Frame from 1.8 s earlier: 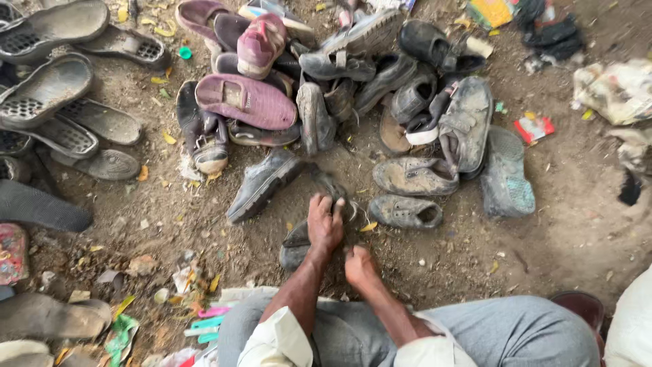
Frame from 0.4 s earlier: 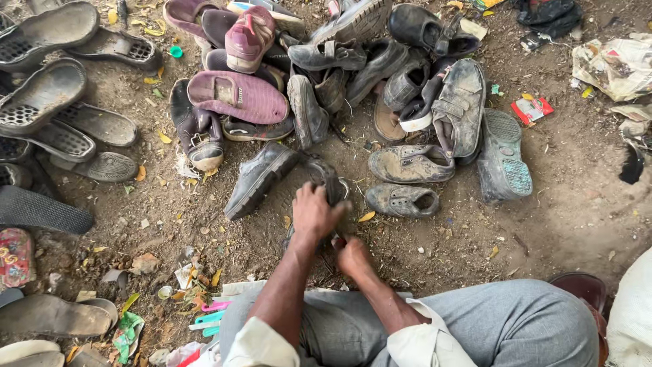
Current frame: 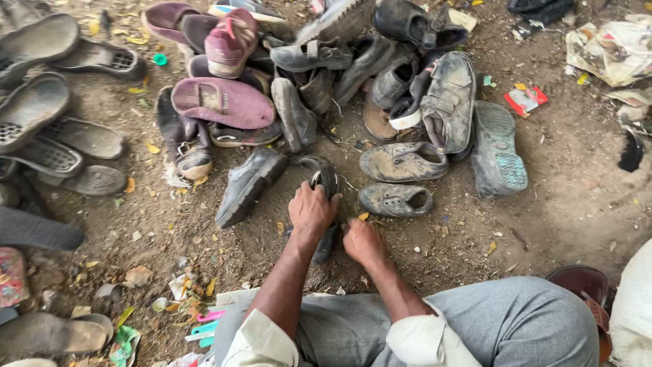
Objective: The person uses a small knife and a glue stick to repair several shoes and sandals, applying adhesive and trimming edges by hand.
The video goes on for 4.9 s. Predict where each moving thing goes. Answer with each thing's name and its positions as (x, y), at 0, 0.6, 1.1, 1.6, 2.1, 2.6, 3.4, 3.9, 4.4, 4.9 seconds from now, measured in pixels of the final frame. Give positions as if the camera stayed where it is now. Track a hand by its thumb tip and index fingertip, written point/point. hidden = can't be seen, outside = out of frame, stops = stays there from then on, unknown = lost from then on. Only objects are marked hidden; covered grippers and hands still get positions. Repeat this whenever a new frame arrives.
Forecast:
small knife with red handle: (344, 227) (350, 253) (338, 266) (346, 248) (349, 219) (344, 231) (322, 240) (323, 247) (312, 242) (321, 256)
small worn black shoe: (323, 212) (325, 210) (329, 211) (314, 201) (295, 200) (300, 194) (295, 192) (295, 193) (290, 193) (298, 201)
left hand: (341, 198)/(321, 195) (344, 195)/(324, 194) (346, 194)/(324, 194) (321, 181)/(296, 193) (341, 212)/(332, 196) (334, 197)/(327, 191) (308, 178)/(304, 182) (300, 174)/(298, 179) (298, 172)/(298, 178) (353, 226)/(340, 189)
right hand: (347, 227)/(347, 227) (348, 251)/(353, 262) (338, 268)/(336, 280) (347, 250)/(348, 257) (347, 217)/(352, 220) (345, 237)/(348, 248) (326, 250)/(327, 254) (322, 253)/(323, 262) (313, 256)/(310, 265) (320, 253)/(319, 262)

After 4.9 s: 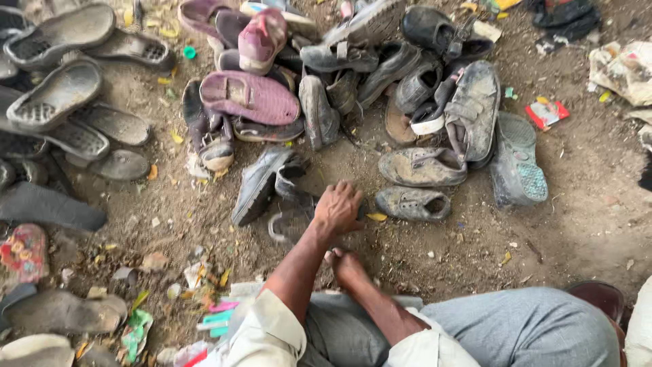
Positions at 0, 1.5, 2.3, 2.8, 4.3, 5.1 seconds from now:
small knife with red handle: (331, 255) (358, 220) (370, 253) (373, 248) (347, 216) (330, 208)
dusty gray-black lace-up shoe: (260, 185) (260, 185) (260, 185) (319, 190) (322, 190) (323, 186)
thin dark rubber sole rim: (301, 222) (301, 222) outside hidden hidden hidden
left hand: (367, 227)/(357, 189) (284, 306)/(263, 292) (204, 136)/(176, 134) (335, 217)/(309, 196) (306, 205)/(301, 205) (317, 207)/(314, 207)
right hand: (331, 253)/(329, 261) (358, 239)/(362, 240) (386, 262)/(394, 258) (386, 260)/(394, 257) (361, 226)/(364, 232) (342, 229)/(343, 227)

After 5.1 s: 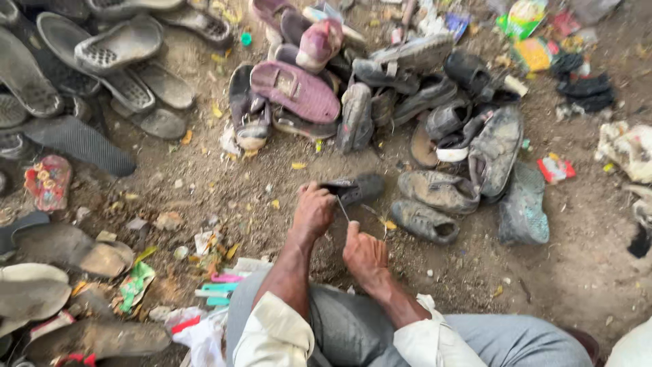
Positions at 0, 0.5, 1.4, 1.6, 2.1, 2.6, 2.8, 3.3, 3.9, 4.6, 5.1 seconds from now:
small knife with red handle: (345, 213) (338, 204) (344, 222) (338, 216) (342, 218) (343, 224) (336, 234) (332, 239) (342, 223) (334, 248) (335, 244)
dusty gray-black lace-up shoe: (348, 190) (346, 189) (348, 188) (346, 190) (349, 191) (353, 197) (351, 200) (355, 194) (350, 180) (348, 177) (348, 173)
left hand: (334, 210)/(331, 209) (331, 210)/(333, 212) (332, 206)/(334, 207) (333, 207)/(335, 205) (335, 209)/(334, 208) (332, 210)/(335, 208) (333, 204)/(330, 204) (339, 205)/(337, 207) (348, 216)/(343, 214) (353, 206)/(344, 204) (358, 201)/(351, 206)
right hand: (353, 235)/(354, 234) (345, 210)/(347, 212) (346, 235)/(347, 238) (341, 222)/(342, 227) (349, 224)/(344, 234) (342, 224)/(338, 234) (340, 241)/(334, 246) (335, 239)/(329, 247) (341, 224)/(339, 232) (336, 250)/(330, 260) (333, 249)/(326, 254)

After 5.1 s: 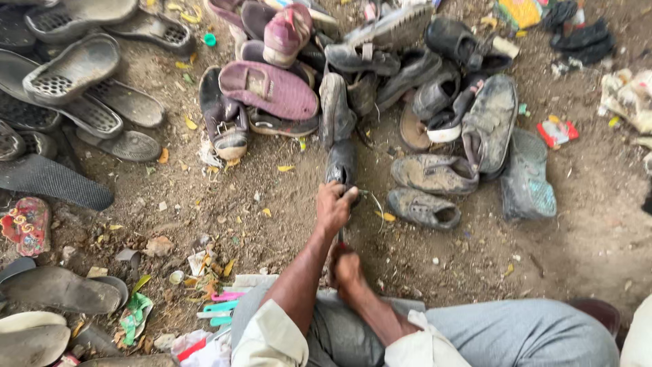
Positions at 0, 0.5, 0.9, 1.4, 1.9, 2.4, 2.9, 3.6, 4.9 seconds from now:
small knife with red handle: (340, 240) (353, 237) (370, 234) (379, 233) (371, 241) (370, 220) (368, 219) (366, 228) (354, 242)
dusty gray-black lace-up shoe: (341, 171) (357, 172) (329, 197) (330, 207) (332, 198) (330, 204) (334, 209) stops
left hand: (358, 195)/(351, 200) (375, 197)/(368, 201) (363, 234)/(357, 229) (377, 218)/(373, 208) (375, 208)/(372, 200) (370, 219)/(359, 204) (365, 200)/(356, 201) (367, 197)/(359, 195) (356, 207)/(342, 186)
right hand: (339, 244)/(332, 251) (349, 239)/(343, 248) (372, 238)/(365, 239) (380, 234)/(385, 241) (367, 244)/(369, 248) (373, 229)/(373, 232) (370, 229)/(370, 236) (366, 233)/(367, 240) (353, 244)/(350, 248)

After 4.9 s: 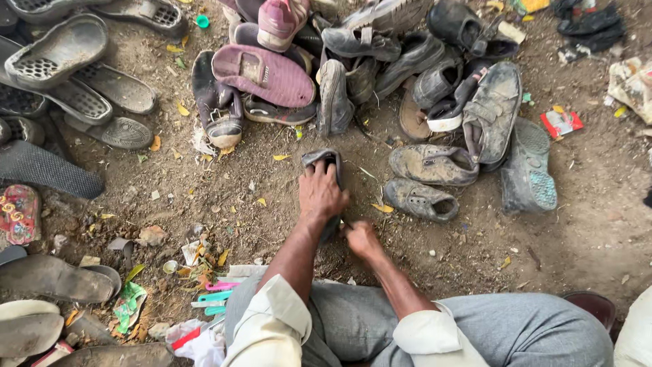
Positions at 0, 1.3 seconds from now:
dusty gray-black lace-up shoe: (323, 194) (301, 204)
left hand: (345, 191)/(332, 170) (358, 212)/(343, 192)
right hand: (343, 228)/(341, 233) (353, 221)/(359, 227)

